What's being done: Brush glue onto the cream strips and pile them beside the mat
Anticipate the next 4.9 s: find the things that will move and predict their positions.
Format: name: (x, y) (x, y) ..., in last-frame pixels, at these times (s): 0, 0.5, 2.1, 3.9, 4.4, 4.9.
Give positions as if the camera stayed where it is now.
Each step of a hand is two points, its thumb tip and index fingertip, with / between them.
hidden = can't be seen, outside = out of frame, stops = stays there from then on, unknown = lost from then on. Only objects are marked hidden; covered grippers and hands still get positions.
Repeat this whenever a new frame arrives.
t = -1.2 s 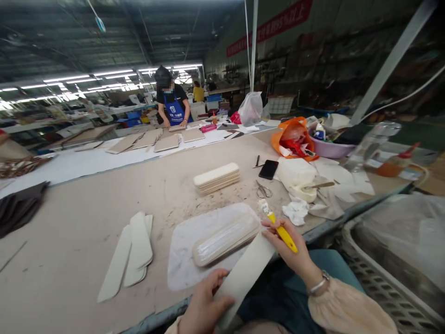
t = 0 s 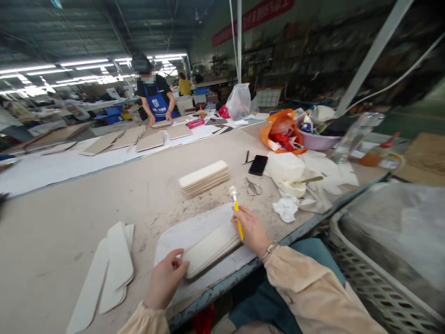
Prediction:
yellow-handled glue brush: (237, 214) (234, 228) (269, 202) (242, 184) (229, 154) (231, 156)
cream strip: (211, 248) (208, 247) (235, 250) (204, 221) (198, 171) (208, 171)
beige rounded backing strip: hidden hidden (252, 256) (197, 226) hidden hidden
left hand: (186, 260)/(184, 252) (189, 258)/(185, 251) (222, 283)/(218, 279) (184, 243)/(184, 244) (179, 175)/(176, 173) (180, 179)/(178, 176)
right hand: (234, 223)/(230, 222) (228, 242)/(230, 236) (260, 206)/(268, 205) (235, 188)/(242, 185) (222, 155)/(227, 155) (220, 161)/(227, 158)

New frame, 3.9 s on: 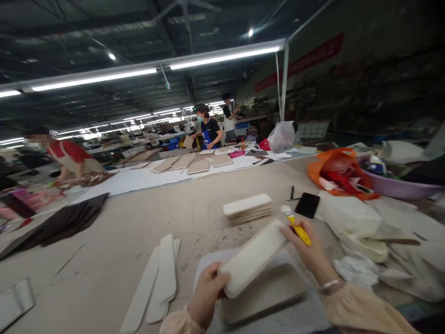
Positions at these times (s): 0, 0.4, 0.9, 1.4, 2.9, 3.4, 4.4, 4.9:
yellow-handled glue brush: (297, 227) (279, 190) (279, 192) hidden (340, 288) (270, 295) (308, 269) (257, 325)
cream strip: (253, 258) (245, 203) (254, 204) (247, 203) stops
left hand: (234, 276)/(232, 278) (229, 203)/(226, 200) (228, 207)/(225, 203) (233, 316)/(219, 271) (235, 320)/(229, 289) (236, 321)/(221, 279) (235, 317)/(222, 278) (234, 317)/(219, 278)
right hand: (289, 230)/(297, 229) (271, 191)/(277, 191) (267, 195)/(274, 193) unknown

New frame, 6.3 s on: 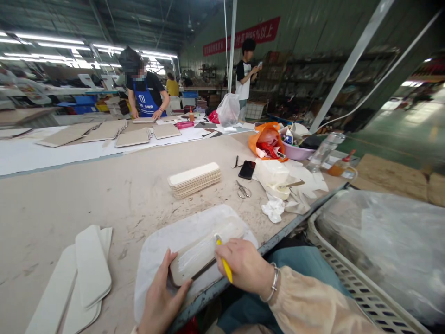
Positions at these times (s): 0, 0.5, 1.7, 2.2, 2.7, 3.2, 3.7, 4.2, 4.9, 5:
yellow-handled glue brush: (224, 259) (231, 245) hidden (270, 211) (266, 206) (258, 212) (247, 214) (240, 217) stops
cream strip: (54, 293) (54, 293) (38, 297) (37, 317) (15, 321) (268, 258) (232, 242) (223, 243) (226, 240) (227, 242)
left hand: (185, 277)/(168, 251) (186, 277)/(170, 251) (73, 296)/(58, 294) outside outside (214, 269)/(212, 273) (185, 268)/(175, 262) (180, 263)/(169, 256) (182, 266)/(172, 260) (183, 266)/(172, 260)
right hand: (222, 257)/(223, 259) (225, 248)/(225, 249) unknown

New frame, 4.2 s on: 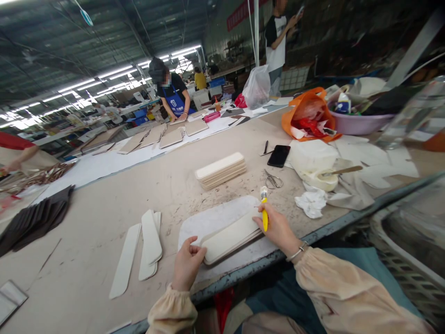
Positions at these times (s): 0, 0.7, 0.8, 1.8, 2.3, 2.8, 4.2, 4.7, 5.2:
yellow-handled glue brush: (264, 210) (264, 209) (261, 211) (271, 216) (270, 214) (271, 212) (277, 194) (248, 144) (259, 149)
cream strip: (231, 237) (231, 236) (229, 238) (233, 235) (233, 234) (234, 235) (231, 224) (216, 162) (220, 163)
left hand: (206, 247)/(198, 239) (207, 249)/(201, 243) (208, 249)/(202, 243) (209, 249)/(200, 242) (210, 249)/(200, 246) (209, 249)/(203, 247) (205, 238)/(207, 234) (198, 166)/(194, 167) (199, 183)/(193, 177)
right hand: (258, 218)/(260, 212) (257, 220)/(256, 214) (254, 223)/(253, 219) (264, 223)/(264, 219) (264, 219)/(264, 215) (265, 220)/(264, 215) (266, 196)/(272, 196) (243, 146)/(244, 145) (250, 155)/(253, 153)

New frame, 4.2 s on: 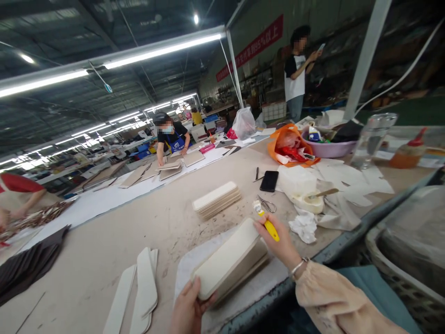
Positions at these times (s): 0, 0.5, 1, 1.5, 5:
yellow-handled glue brush: (266, 222) (238, 175) (247, 180) (255, 238) hidden
cream strip: (227, 258) (211, 193) stops
left hand: (202, 276)/(205, 271) (194, 199)/(191, 199) (196, 215)/(191, 209) (218, 305)/(207, 271) unknown
right hand: (257, 225)/(262, 225) (234, 178)/(234, 176) (240, 185)/(243, 183) (263, 269)/(255, 249) unknown

